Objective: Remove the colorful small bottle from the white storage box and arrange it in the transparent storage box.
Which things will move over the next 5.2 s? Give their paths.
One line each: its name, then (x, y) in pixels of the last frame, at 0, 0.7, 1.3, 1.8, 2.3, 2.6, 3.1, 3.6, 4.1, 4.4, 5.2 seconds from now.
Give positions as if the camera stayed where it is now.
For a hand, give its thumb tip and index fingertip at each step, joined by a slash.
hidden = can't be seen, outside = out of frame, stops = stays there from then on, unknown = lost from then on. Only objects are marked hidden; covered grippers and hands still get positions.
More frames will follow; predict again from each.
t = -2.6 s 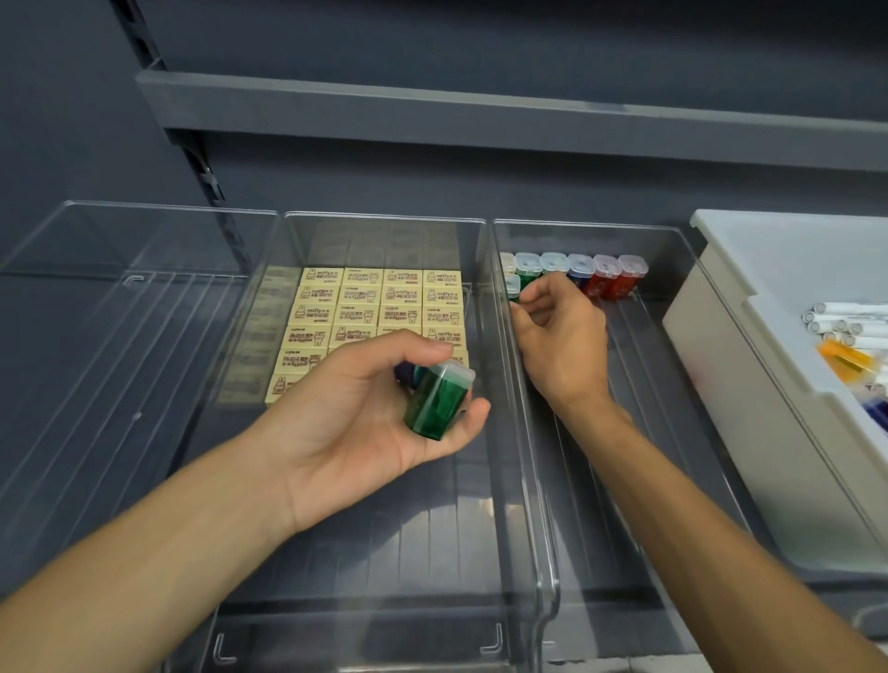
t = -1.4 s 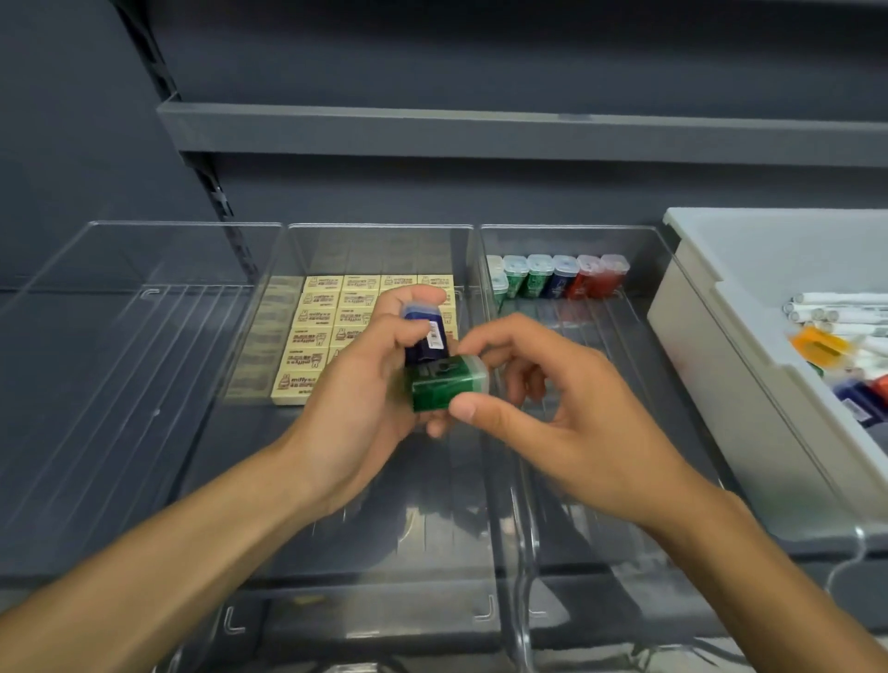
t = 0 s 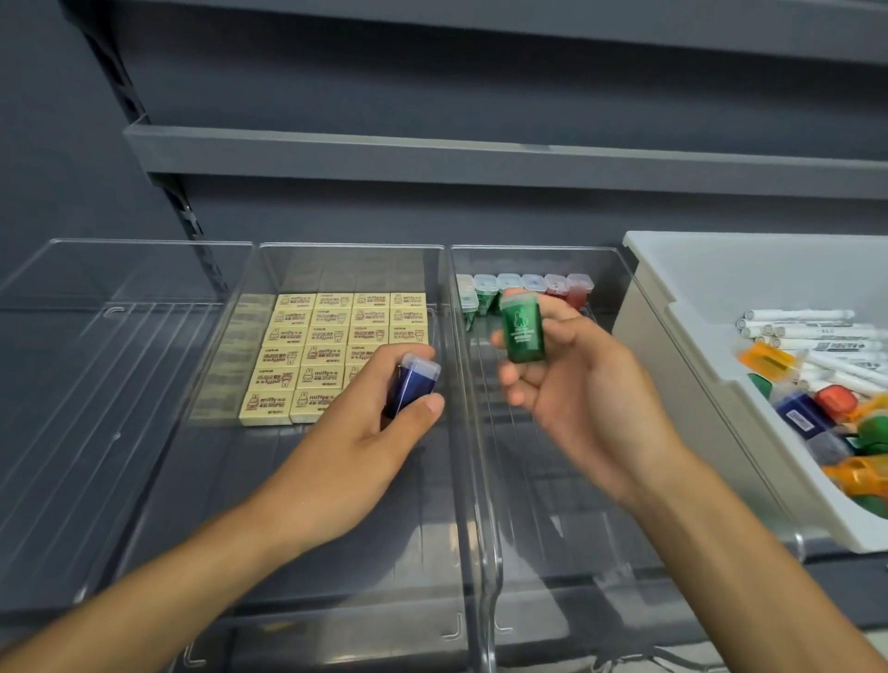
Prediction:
green pencil sharpener with clear cap: (522, 326) (490, 306) stops
blue pencil sharpener with clear cap: (412, 384) (402, 383) (413, 385) (449, 384) (540, 319) (523, 313) (512, 309) stops
left hand: (441, 392)/(446, 354) (415, 393)/(425, 331) (430, 403)/(432, 327) (489, 408)/(444, 382) (485, 416)/(487, 406) (518, 332)/(523, 345) (522, 346)/(531, 359) (563, 322)/(575, 281) outside outside (847, 507)/(851, 436)
right hand: (533, 321)/(492, 304) (492, 312)/(501, 295) (501, 331)/(508, 305) (460, 385)/(459, 365) (548, 319)/(543, 299) (528, 318)/(527, 301) (522, 322)/(526, 305) (698, 303)/(688, 279) outside outside outside

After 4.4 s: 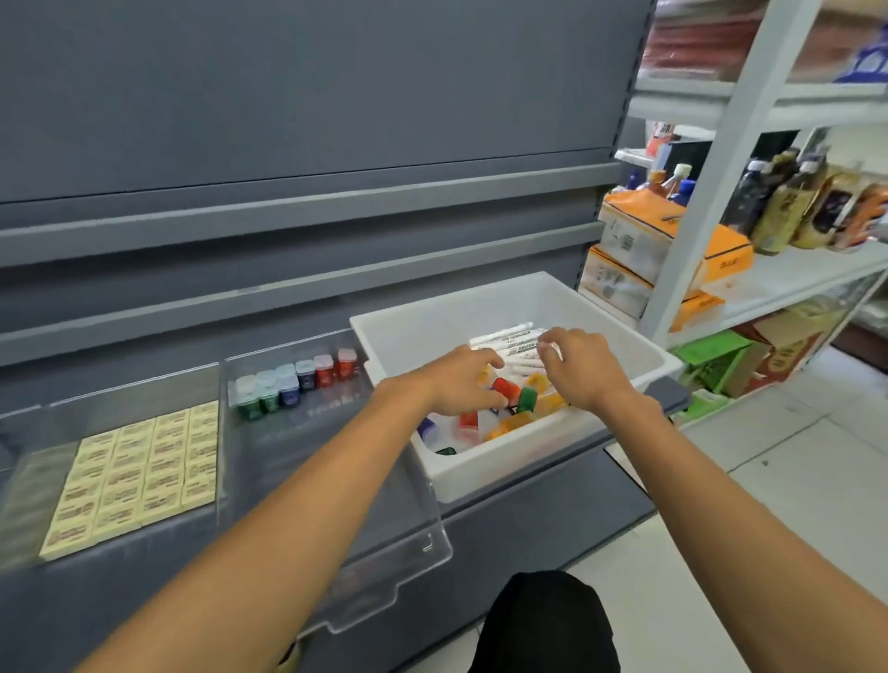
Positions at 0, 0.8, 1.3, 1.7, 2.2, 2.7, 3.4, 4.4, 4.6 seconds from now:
left hand: (504, 397)/(502, 364) (503, 452)/(515, 406) (513, 435)/(520, 416) (512, 443)/(519, 417) (517, 431)/(531, 425) (520, 443)/(545, 420) (532, 434)/(526, 411) (498, 442)/(505, 426) (504, 441)/(510, 427)
right hand: (543, 342)/(541, 340) (514, 354)/(514, 351) (513, 364)/(515, 371) (513, 368)/(514, 361) (520, 362)/(525, 347) (525, 361)/(525, 354) (510, 355)/(508, 350) (511, 355)/(505, 357) (509, 357)/(503, 359)

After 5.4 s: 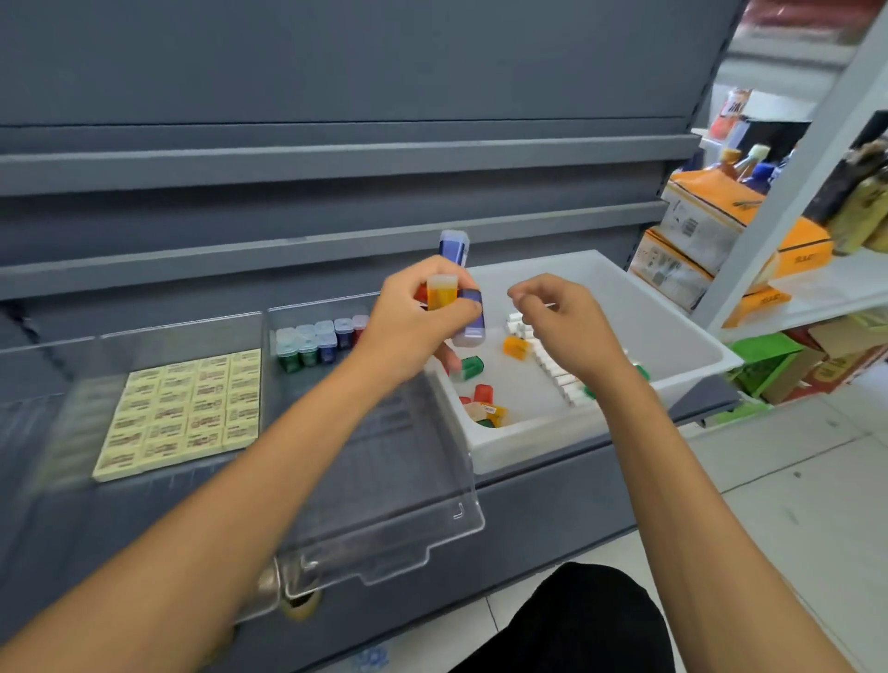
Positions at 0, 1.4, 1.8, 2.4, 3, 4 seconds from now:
blue pencil sharpener with clear cap: (454, 250) (280, 345) (340, 364) (347, 338) (345, 341) hidden
blue pencil sharpener with barcode: (470, 316) (184, 422) (236, 376) (263, 339) (258, 340) (240, 385)
orange pencil sharpener with clear cap: (441, 293) (206, 406) (241, 361) (263, 330) (256, 331) (197, 382)
red pencil sharpener with clear cap: (420, 293) hidden (224, 368) (247, 334) (241, 337) hidden
left hand: (473, 307)/(476, 296) (248, 409)/(251, 396) (276, 366)/(278, 354) (292, 332)/(290, 322) (287, 331)/(282, 321) (237, 369)/(248, 357)
right hand: (520, 287)/(505, 289) (275, 331)/(272, 353) (334, 346)/(327, 363) (345, 340)/(344, 334) (344, 349)/(351, 336) (263, 394)/(246, 355)

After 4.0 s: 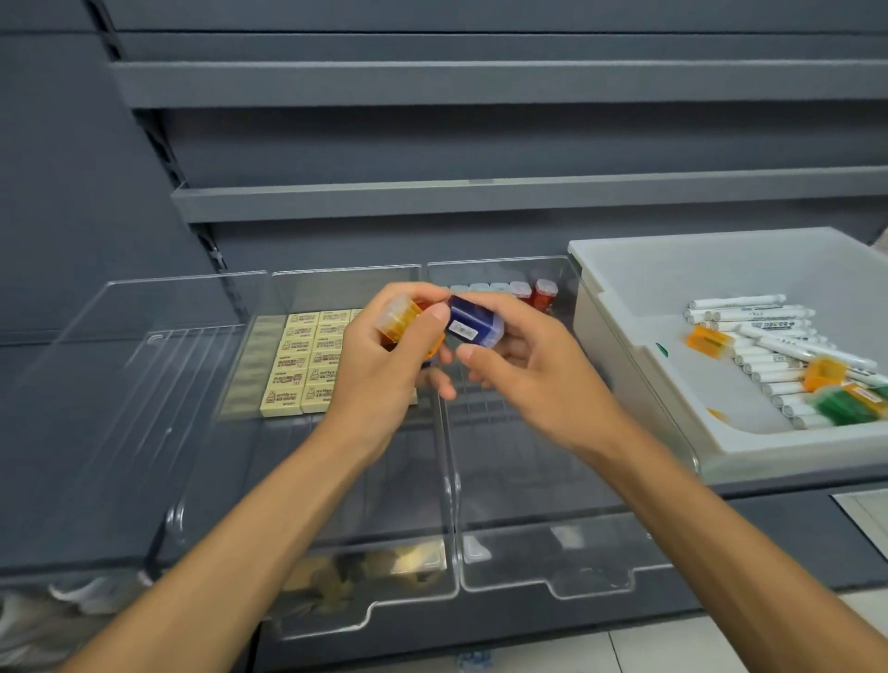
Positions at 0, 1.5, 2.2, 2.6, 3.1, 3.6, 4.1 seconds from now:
blue pencil sharpener with barcode: (475, 323) (527, 305) stops
orange pencil sharpener with clear cap: (398, 321) (486, 305) (490, 306) (465, 307) (489, 306) (507, 304) (522, 312)
left hand: (443, 311)/(453, 299) (511, 305)/(509, 292) (534, 309)/(500, 306) (506, 303)/(476, 312) (501, 327)/(476, 332) (505, 333)/(494, 316) (490, 321)/(494, 312)
right hand: (460, 346)/(446, 298) (530, 317)/(528, 293) (521, 328)/(521, 319) (495, 311)/(471, 344) (493, 293)/(494, 296) (501, 301)/(506, 276) (524, 309)/(518, 290)

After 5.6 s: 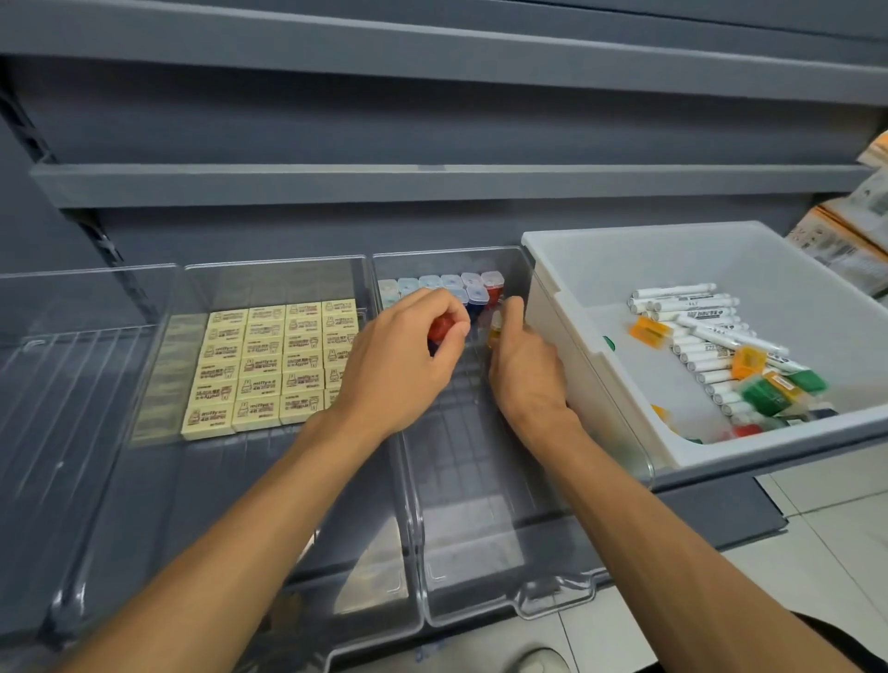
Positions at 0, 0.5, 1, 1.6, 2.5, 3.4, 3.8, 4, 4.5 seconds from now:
orange pencil sharpener with clear cap: (495, 329) (495, 310) (491, 303) stops
red pencil sharpener with clear cap: (440, 329) (443, 332) (444, 333) (443, 332) (392, 328) (405, 326) (429, 311) (413, 325) (398, 322)
dark blue pencil sharpener: (433, 347) hidden hidden hidden hidden (327, 367) (327, 374) (327, 357) (337, 343)
left hand: (461, 321)/(463, 330) (463, 326)/(465, 335) (464, 328)/(466, 336) (462, 326)/(464, 334) (401, 329)/(389, 317) (311, 331)/(357, 342) (317, 335)/(353, 355) (343, 336)/(348, 336) (357, 343)/(359, 356)
right hand: (504, 341)/(508, 313) (503, 323)/(511, 304) (495, 312)/(499, 289) (488, 323)/(509, 265) (407, 343)/(409, 328) (426, 301)/(392, 336) (434, 300)/(420, 305) (412, 318)/(422, 329) (395, 336)/(400, 316)

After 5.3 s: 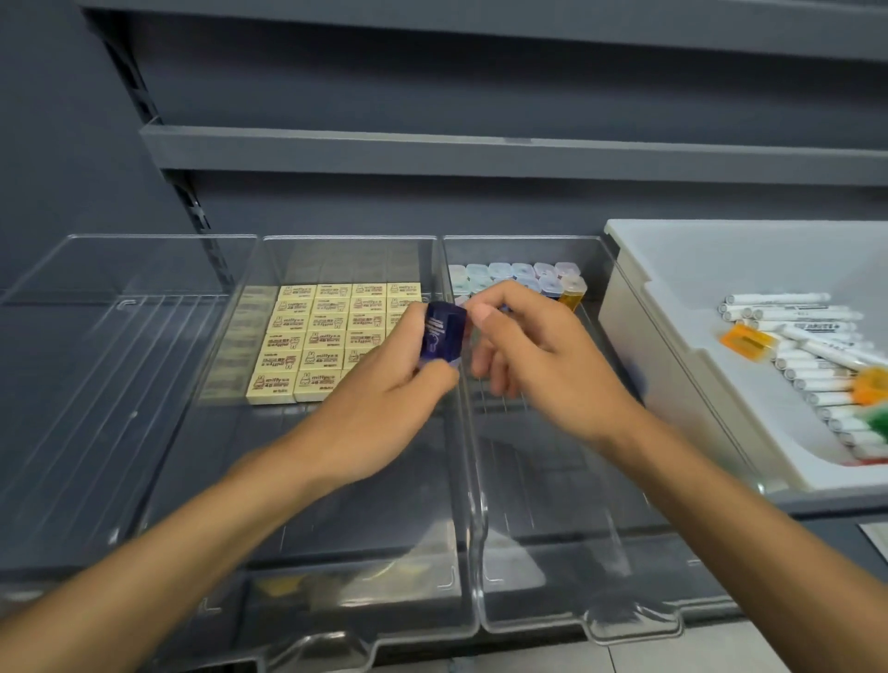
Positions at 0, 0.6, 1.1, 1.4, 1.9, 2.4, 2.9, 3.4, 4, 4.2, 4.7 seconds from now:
dark blue pencil sharpener: (443, 333) (488, 307) (483, 325) (497, 360) (498, 351) (478, 351) (483, 337) stops
clear plastic sharpener cap: (440, 364) (558, 426) (558, 426) (558, 426) (537, 365) (527, 311) (519, 306) (504, 306) (501, 307) (503, 311) (498, 306)
left hand: (458, 362)/(469, 346) (471, 365)/(487, 359) (500, 360)/(490, 304) (519, 376)/(501, 344) (520, 370)/(516, 337) (482, 353)/(499, 305) (479, 328)/(512, 313) (481, 329)/(514, 311) (500, 343)/(508, 320) (489, 340)/(511, 333) (482, 340)/(505, 328)
right hand: (474, 311)/(465, 326) (486, 320)/(477, 315) (485, 329)/(478, 328) (533, 348)/(533, 361) (522, 374)/(524, 363) (507, 323)/(507, 297) (506, 319)/(485, 273) (500, 313)/(479, 297) (500, 309)/(478, 305) (497, 313)/(479, 309) (489, 320)/(491, 297)

